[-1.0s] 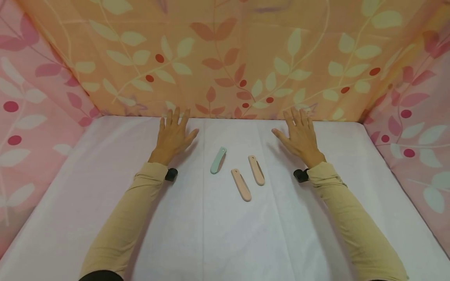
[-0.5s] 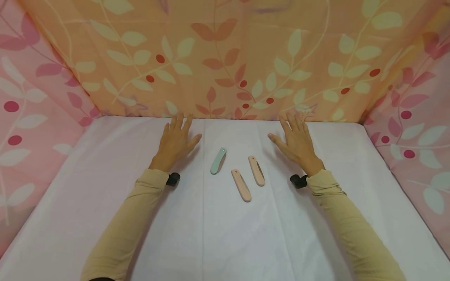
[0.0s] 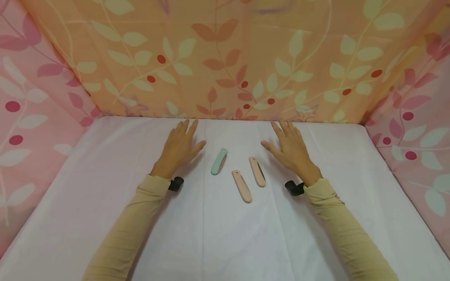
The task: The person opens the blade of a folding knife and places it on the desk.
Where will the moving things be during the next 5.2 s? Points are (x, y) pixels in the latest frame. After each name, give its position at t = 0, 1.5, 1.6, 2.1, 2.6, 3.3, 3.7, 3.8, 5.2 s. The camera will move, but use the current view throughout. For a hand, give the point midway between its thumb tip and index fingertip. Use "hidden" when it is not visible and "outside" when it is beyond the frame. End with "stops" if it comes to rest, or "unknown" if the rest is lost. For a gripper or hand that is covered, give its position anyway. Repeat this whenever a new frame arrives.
mint green folding knife: (219, 162) (219, 162) (219, 162) (219, 162) (220, 160) (220, 160) (221, 156) (222, 155) (228, 154)
left hand: (198, 131) (211, 149) (211, 150) (215, 158) (215, 167) (216, 165) (216, 162) (217, 161) (222, 162)

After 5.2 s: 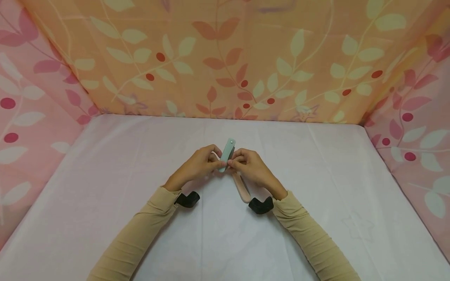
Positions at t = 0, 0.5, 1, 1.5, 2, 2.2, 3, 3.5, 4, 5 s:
right hand: (228, 162) (232, 162) (230, 159) (229, 162) (235, 160) (239, 158) (237, 159) (245, 155) (251, 150) (253, 147)

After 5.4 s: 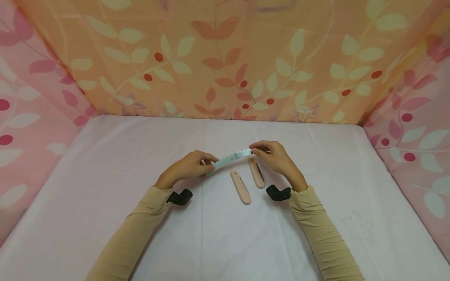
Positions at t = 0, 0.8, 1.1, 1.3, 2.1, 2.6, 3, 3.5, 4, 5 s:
mint green folding knife: (224, 162) (219, 155) (214, 149) (209, 146) (204, 145) stops
left hand: (216, 166) (211, 161) (206, 156) (204, 152) (200, 152) (200, 151) (201, 151) (216, 160) (228, 173) (234, 175)
right hand: (251, 149) (249, 143) (253, 148) (253, 151) (251, 173) (250, 182) (248, 187) (248, 192) (246, 195) (244, 192)

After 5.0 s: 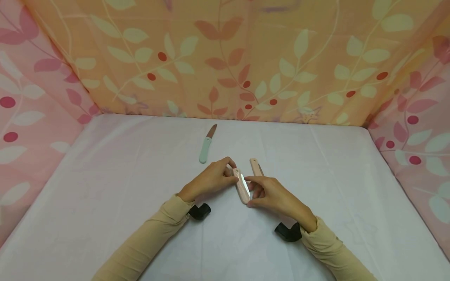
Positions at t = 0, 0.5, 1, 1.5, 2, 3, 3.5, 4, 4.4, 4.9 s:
pink folding knife: (242, 186) (242, 182) (243, 175) (246, 173) (249, 174) (250, 169) (246, 166) (246, 162) (243, 162) (239, 160)
left hand: (236, 175) (237, 170) (241, 173) (246, 177) (246, 180) (244, 180) (240, 177) (241, 174) (238, 173) (231, 171)
right hand: (245, 193) (246, 188) (247, 180) (251, 176) (254, 177) (259, 174) (258, 170) (254, 177) (254, 176) (259, 171)

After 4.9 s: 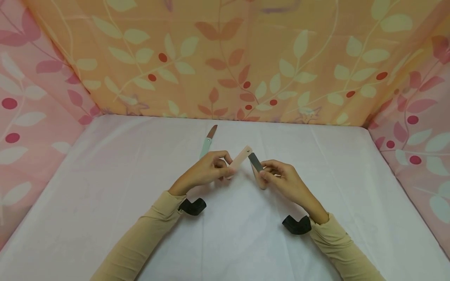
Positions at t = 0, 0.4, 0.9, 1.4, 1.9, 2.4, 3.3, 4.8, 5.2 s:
pink folding knife: (239, 160) (240, 158) (240, 156) (239, 157) (237, 163) (239, 171) (240, 177) (228, 148) (228, 149)
left hand: (232, 171) (233, 170) (236, 166) (233, 166) (230, 172) (230, 180) (232, 185) (226, 155) (226, 156)
right hand: (260, 171) (264, 165) (264, 167) (264, 167) (268, 167) (271, 162) (269, 153) (266, 171) (262, 174)

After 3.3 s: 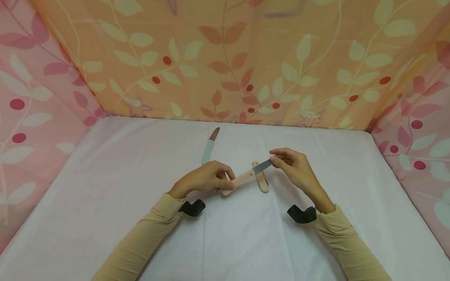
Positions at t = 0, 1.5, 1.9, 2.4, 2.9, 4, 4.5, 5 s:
pink folding knife: (242, 179) (230, 150) stops
pink folding knife: (261, 178) (261, 178) (261, 178) (260, 177) (259, 182) (257, 189) (257, 191) (257, 182)
left hand: (233, 187) (228, 157) (228, 158) (227, 157) (229, 160) (245, 193) (250, 198) (252, 192)
right hand: (271, 156) (268, 174) (263, 177) (263, 178) (261, 182) (258, 183) (261, 177) (267, 172)

